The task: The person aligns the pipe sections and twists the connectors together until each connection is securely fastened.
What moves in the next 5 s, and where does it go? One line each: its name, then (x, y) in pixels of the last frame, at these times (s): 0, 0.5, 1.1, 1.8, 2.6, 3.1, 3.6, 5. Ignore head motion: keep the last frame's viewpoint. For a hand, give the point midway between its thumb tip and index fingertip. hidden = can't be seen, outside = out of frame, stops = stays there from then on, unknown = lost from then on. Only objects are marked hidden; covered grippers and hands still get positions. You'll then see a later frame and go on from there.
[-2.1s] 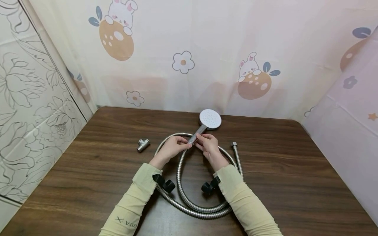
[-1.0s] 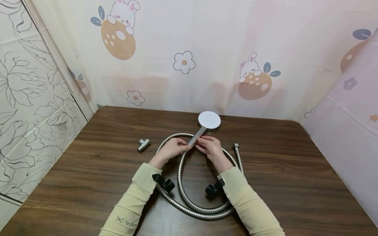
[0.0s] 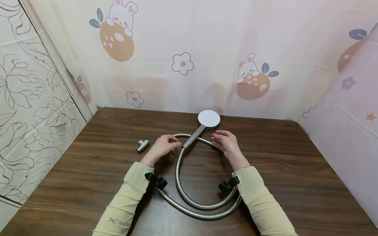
metal T-shaped valve connector: (143, 146) (143, 146) (143, 146) (145, 144) (147, 143) (146, 143) (146, 142) (169, 136)
left hand: (185, 144) (178, 142) (169, 140) (159, 139) (155, 143) (152, 144) (152, 141) (175, 131)
right hand: (221, 133) (232, 134) (239, 138) (243, 142) (241, 148) (241, 149) (241, 145) (227, 137)

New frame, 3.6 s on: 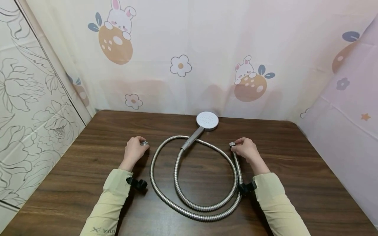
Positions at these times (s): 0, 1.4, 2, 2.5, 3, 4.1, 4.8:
metal T-shaped valve connector: (145, 143) (167, 137) (172, 136) (179, 134) (181, 133) (185, 131) (185, 131)
left hand: (151, 143) (174, 132) (178, 132) (183, 131) (185, 130) (189, 128) (189, 128)
right hand: (239, 146) (225, 138) (219, 136) (212, 136) (204, 138) (195, 138) (195, 138)

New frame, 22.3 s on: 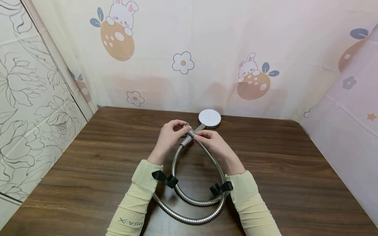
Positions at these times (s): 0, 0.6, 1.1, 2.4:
metal T-shaped valve connector: (190, 130) (194, 136) (197, 140) (199, 148)
left hand: (195, 126) (196, 134) (198, 139) (204, 150)
right hand: (200, 137) (204, 143) (208, 149) (212, 155)

